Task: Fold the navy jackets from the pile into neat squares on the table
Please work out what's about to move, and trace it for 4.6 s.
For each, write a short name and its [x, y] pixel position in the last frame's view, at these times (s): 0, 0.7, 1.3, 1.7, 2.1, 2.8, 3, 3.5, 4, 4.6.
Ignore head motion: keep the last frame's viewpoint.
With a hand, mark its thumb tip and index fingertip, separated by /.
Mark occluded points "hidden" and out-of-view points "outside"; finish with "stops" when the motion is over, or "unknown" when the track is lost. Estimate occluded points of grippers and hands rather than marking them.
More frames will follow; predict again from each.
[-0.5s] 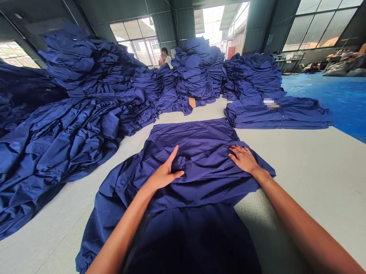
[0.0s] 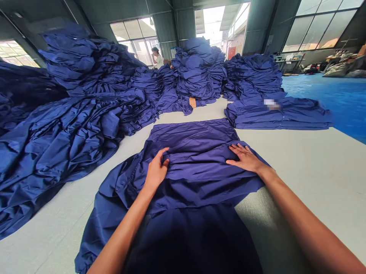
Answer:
navy jacket: [193, 184] [192, 183] [192, 183] [193, 184] [194, 184] [193, 183] [194, 183] [194, 187] [190, 192] [191, 195]
left hand: [170, 160]/[170, 149] [171, 162]/[168, 155] [173, 159]/[171, 156] [183, 173]/[184, 161] [184, 168]/[185, 160] [187, 173]/[185, 162] [187, 174]/[186, 161] [180, 171]/[181, 161] [121, 218]/[112, 192] [24, 215]/[47, 189]
right hand: [227, 161]/[229, 147] [227, 158]/[230, 146] [226, 155]/[227, 146] [223, 165]/[224, 152] [225, 158]/[228, 146] [226, 157]/[231, 146] [226, 159]/[232, 146] [227, 160]/[232, 148] [224, 160]/[227, 147] [126, 200]/[128, 184]

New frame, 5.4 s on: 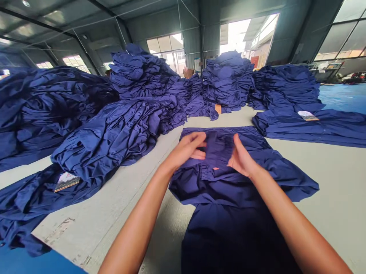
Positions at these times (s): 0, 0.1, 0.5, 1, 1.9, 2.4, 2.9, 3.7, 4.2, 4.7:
navy jacket: [229, 185] [229, 185] [230, 185] [231, 187] [225, 185] [225, 186] [220, 185] [224, 183] [218, 177] [215, 177]
left hand: [202, 135]/[203, 135] [208, 144]/[208, 140] [193, 175]/[196, 165] [186, 172]/[190, 158] [156, 170]/[160, 165] [170, 174]/[168, 168] [164, 174]/[165, 170] [165, 157]/[170, 154] [177, 149]/[175, 154] [172, 142]/[172, 148]
right hand: [230, 137]/[210, 144] [236, 137]/[220, 143] [235, 159]/[235, 151] [248, 154]/[248, 149] [258, 146]/[255, 138] [215, 145]/[214, 146] [175, 154]/[179, 151] [231, 157]/[239, 158] [231, 157]/[235, 156] [243, 146]/[247, 143]

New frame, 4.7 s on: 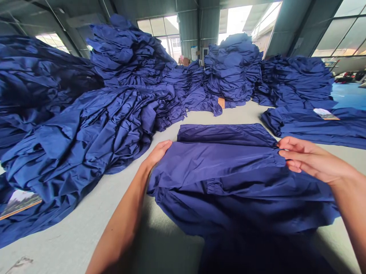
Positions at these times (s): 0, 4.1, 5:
navy jacket: [236, 194] [245, 204] [237, 198]
left hand: [174, 143]/[174, 150] [194, 171]/[191, 158] [196, 165]/[192, 156]
right hand: [278, 154]/[279, 150] [281, 154]/[283, 148] [236, 179]/[234, 160]

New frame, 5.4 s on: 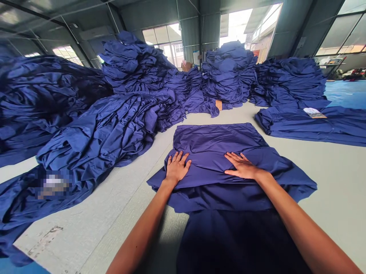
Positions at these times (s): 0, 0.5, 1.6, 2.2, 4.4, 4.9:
navy jacket: [226, 189] [230, 193] [231, 185] [225, 182] hidden [241, 194]
left hand: [190, 161]/[188, 154] [194, 170]/[190, 162] [174, 140]/[173, 136] [177, 138]/[175, 135] unknown
right hand: [225, 172]/[224, 156] [231, 177]/[228, 160] [179, 203]/[169, 185] [201, 172]/[196, 162] unknown

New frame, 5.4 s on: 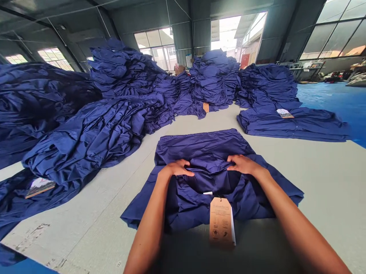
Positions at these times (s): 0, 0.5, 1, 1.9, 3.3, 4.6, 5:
left hand: [193, 175]/[190, 169] [177, 155]/[181, 148] [178, 154]/[184, 150] [180, 164]/[185, 159] [211, 173]/[207, 156] [208, 161]/[211, 159] [208, 163]/[212, 162]
right hand: [229, 169]/[226, 164] [230, 149]/[234, 148] [236, 151]/[234, 144] [236, 158]/[231, 152] [220, 171]/[217, 158] [224, 172]/[221, 177] [211, 185]/[211, 187]

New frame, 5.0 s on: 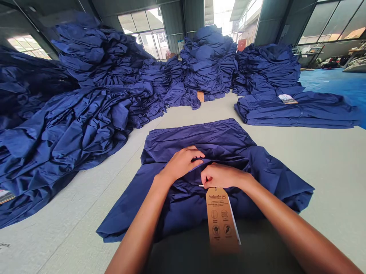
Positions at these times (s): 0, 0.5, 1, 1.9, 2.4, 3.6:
navy jacket: [204, 177] [203, 178] [204, 178] [207, 180] [206, 183] [207, 184]
left hand: [202, 160]/[207, 158] [208, 182]/[202, 184] [204, 190]/[198, 190] [207, 226]/[212, 212] [210, 239]/[218, 219] [215, 205]/[218, 203]
right hand: [206, 186]/[206, 189] [213, 170]/[214, 172] [216, 193]/[219, 192] [232, 201]/[231, 205] [224, 195]/[222, 196] [206, 195]/[204, 196]

